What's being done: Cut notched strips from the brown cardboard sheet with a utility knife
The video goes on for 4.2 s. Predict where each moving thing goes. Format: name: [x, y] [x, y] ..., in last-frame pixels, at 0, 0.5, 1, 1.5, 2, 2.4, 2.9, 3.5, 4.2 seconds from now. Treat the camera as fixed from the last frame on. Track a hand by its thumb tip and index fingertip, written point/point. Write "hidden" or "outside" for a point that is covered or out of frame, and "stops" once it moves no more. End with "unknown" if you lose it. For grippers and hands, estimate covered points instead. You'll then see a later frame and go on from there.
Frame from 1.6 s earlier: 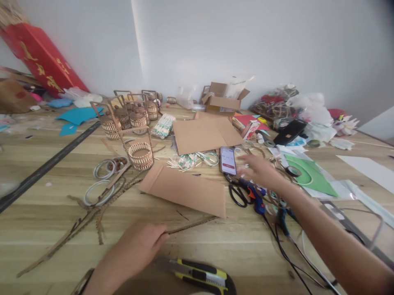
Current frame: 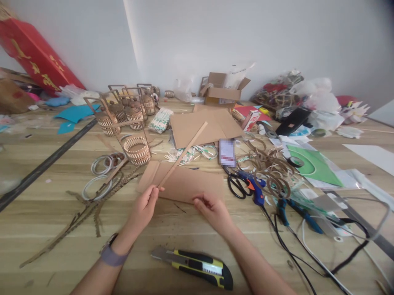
long narrow cardboard strip: [182, 157] [181, 152] [176, 140] [178, 138] [196, 157] [197, 168] [199, 171] [195, 164] [205, 160]
yellow and black utility knife: [195, 265] [188, 263] [175, 224] [180, 221] stops
left hand: [158, 187]/[163, 192] [154, 189]/[158, 191] [149, 189]/[156, 187] [151, 189]/[159, 189] [167, 194]/[166, 208] [181, 209]/[182, 222] [182, 208]/[181, 221] stops
right hand: [192, 199]/[189, 202] [187, 283]/[184, 251] [180, 231]/[180, 220] [169, 190]/[172, 193] [175, 197]/[174, 195] [184, 193]/[185, 202] [190, 189]/[184, 195] [178, 199]/[178, 199] [182, 197]/[177, 195]

